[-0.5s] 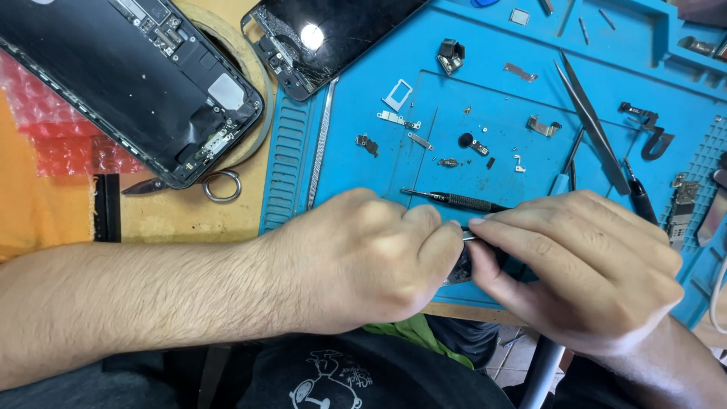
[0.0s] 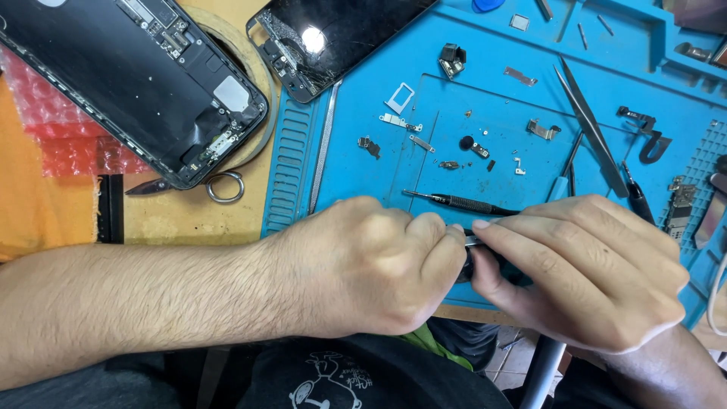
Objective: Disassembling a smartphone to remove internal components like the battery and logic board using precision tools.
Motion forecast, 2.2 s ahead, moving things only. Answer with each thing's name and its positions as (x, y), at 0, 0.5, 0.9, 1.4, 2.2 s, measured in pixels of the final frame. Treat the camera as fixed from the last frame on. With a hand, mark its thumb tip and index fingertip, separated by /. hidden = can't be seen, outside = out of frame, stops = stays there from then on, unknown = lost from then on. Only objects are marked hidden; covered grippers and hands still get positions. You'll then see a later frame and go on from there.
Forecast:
open silver phone housing: (466, 264) (457, 271) (438, 290) (425, 317) (425, 324)
left hand: (435, 240)/(416, 269) (423, 233)/(412, 266) (439, 263)/(419, 260) (439, 264)/(425, 296) (440, 275)/(434, 296)
right hand: (464, 238)/(477, 228) (459, 250)/(475, 236) (456, 257)/(472, 243) (465, 270)/(476, 265) (456, 264)/(473, 272)

